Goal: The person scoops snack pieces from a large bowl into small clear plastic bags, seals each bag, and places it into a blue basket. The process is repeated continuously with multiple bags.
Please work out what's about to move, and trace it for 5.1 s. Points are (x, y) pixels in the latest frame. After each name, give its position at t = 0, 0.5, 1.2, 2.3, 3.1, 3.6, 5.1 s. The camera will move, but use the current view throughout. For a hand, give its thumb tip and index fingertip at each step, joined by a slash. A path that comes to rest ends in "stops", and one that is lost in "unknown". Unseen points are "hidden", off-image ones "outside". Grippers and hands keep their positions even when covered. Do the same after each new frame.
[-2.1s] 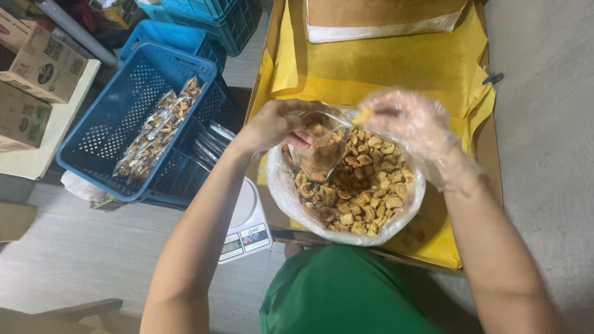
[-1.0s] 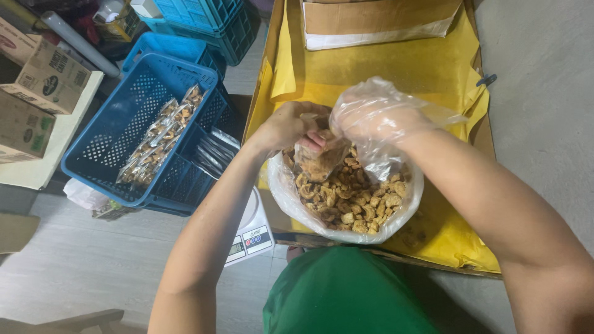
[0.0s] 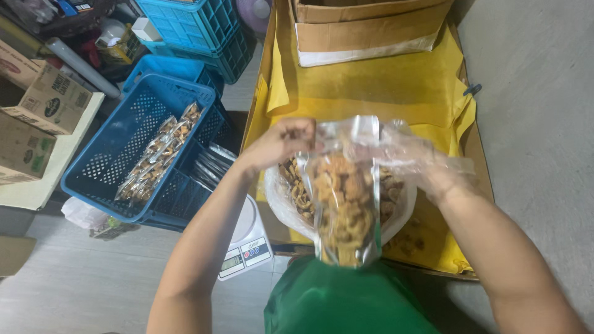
clear plastic snack pouch: (345, 195) (337, 225) (346, 234) (335, 238) (284, 240) (100, 95) hidden
left hand: (316, 148)/(305, 145) (326, 196)/(328, 187) (337, 191)/(328, 190) (312, 195)/(310, 187) (252, 212)/(262, 202) (91, 96)/(86, 75) (217, 192)/(211, 193)
right hand: (370, 129)/(348, 128) (358, 179)/(339, 162) (350, 183)/(345, 183) (355, 185)/(344, 180) (271, 192)/(268, 195) (105, 73)/(94, 63) (208, 140)/(211, 137)

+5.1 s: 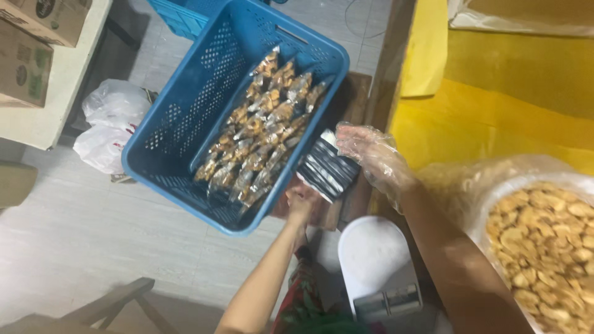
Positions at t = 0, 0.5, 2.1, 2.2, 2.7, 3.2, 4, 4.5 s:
left hand: (316, 190)/(304, 188) (303, 188)/(299, 189) (580, 240)/outside (579, 236)/outside (593, 210)/(546, 160) (528, 182)/(528, 174) (593, 204)/(565, 165) (578, 189)/(551, 184)
right hand: (350, 141)/(343, 130) (449, 219)/(434, 199) outside outside outside outside outside outside

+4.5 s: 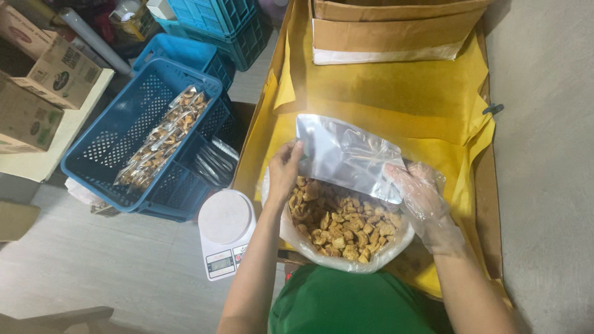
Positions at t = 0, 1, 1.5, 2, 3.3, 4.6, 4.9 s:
clear plastic snack pouch: (349, 158) (352, 151) (261, 137) (243, 150) (289, 150) (304, 160) (354, 175)
handful of golden snack pieces: hidden hidden hidden hidden hidden (372, 198) (384, 135)
left hand: (303, 146)/(301, 148) (335, 151)/(344, 140) (237, 153)/(257, 114) (224, 167)/(236, 127) (277, 155)/(286, 125) (288, 166)/(299, 133) (351, 179)/(352, 143)
right hand: (388, 171)/(386, 171) (363, 148)/(353, 142) (307, 193)/(303, 179) (301, 213)/(295, 190) (318, 199)/(315, 172) (357, 179)/(356, 162) (401, 116)/(388, 111)

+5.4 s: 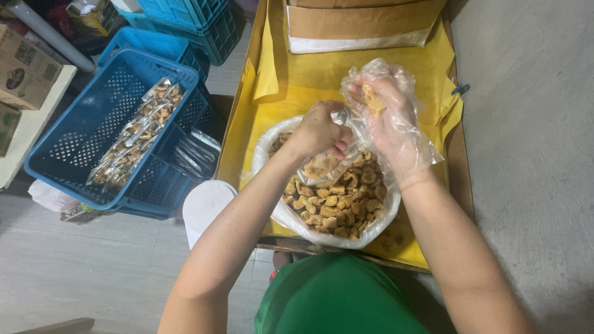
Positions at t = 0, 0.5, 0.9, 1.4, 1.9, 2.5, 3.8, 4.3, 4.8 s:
clear plastic snack pouch: (332, 153) (331, 137) (283, 112) (274, 117) (278, 115) (325, 157) (304, 130) (318, 129) (335, 157)
handful of golden snack pieces: (373, 98) (327, 152) (286, 131) (277, 132) (283, 130) (315, 173) hidden hidden hidden
left hand: (348, 134)/(343, 106) (328, 120)/(327, 90) (266, 104)/(263, 66) (255, 109)/(254, 71) (262, 113)/(259, 75) (328, 151)/(328, 116) (294, 115)/(294, 96) (303, 136)/(318, 101) (327, 134)/(335, 110)
right hand: (373, 80)/(371, 74) (368, 126)/(374, 90) (339, 247)/(316, 213) (318, 203)/(304, 175) (320, 193)/(304, 184) (369, 106)/(364, 78) (334, 212)/(332, 168) (361, 171)/(351, 166) (355, 87)/(354, 74)

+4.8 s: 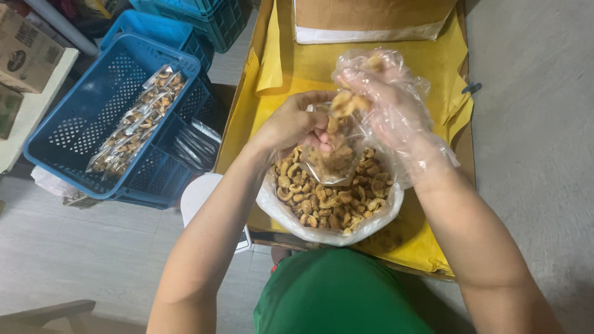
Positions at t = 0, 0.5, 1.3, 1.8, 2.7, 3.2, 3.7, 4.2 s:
clear plastic snack pouch: (332, 148) (315, 127) (313, 116) (305, 143) (319, 137) (295, 125) (320, 143) (322, 136)
left hand: (324, 124)/(333, 98) (304, 118)/(318, 95) (295, 111)/(318, 72) (294, 128)/(305, 112) (317, 117)/(325, 95) (278, 113)/(287, 87) (309, 129)/(318, 105) (309, 126)/(318, 103)
right hand: (353, 74)/(352, 59) (372, 93)/(373, 73) (332, 178)/(325, 165) (379, 138)/(360, 137) (384, 115)/(377, 97) (349, 170)/(342, 167) (373, 135)/(368, 127) (385, 86)/(382, 69)

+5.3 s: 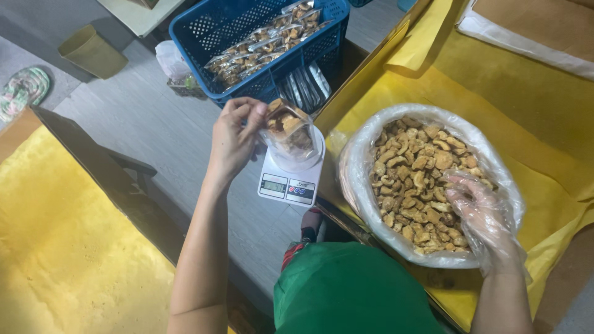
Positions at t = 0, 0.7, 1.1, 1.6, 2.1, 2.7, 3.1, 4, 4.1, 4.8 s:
clear plastic snack pouch: (290, 133) (294, 131) (302, 119) (457, 60) (473, 156) (419, 229) (418, 234) (408, 236) (411, 238) (397, 246)
left hand: (262, 110)/(265, 114) (286, 145)/(279, 109) (299, 88)/(300, 86) outside (505, 119)/(494, 106) (449, 179)/(428, 179) (444, 201)/(440, 186) (452, 197)/(450, 185) (444, 199)/(445, 187) (392, 193)/(400, 178)
right hand: (446, 190)/(443, 175) (448, 190)/(447, 178) (451, 190)/(450, 174) (466, 151)/(446, 136) (545, 184)/(523, 183) (451, 188)/(442, 165) (452, 201)/(446, 174) (461, 198)/(452, 189) (466, 199)/(456, 189) (424, 192)/(417, 185)

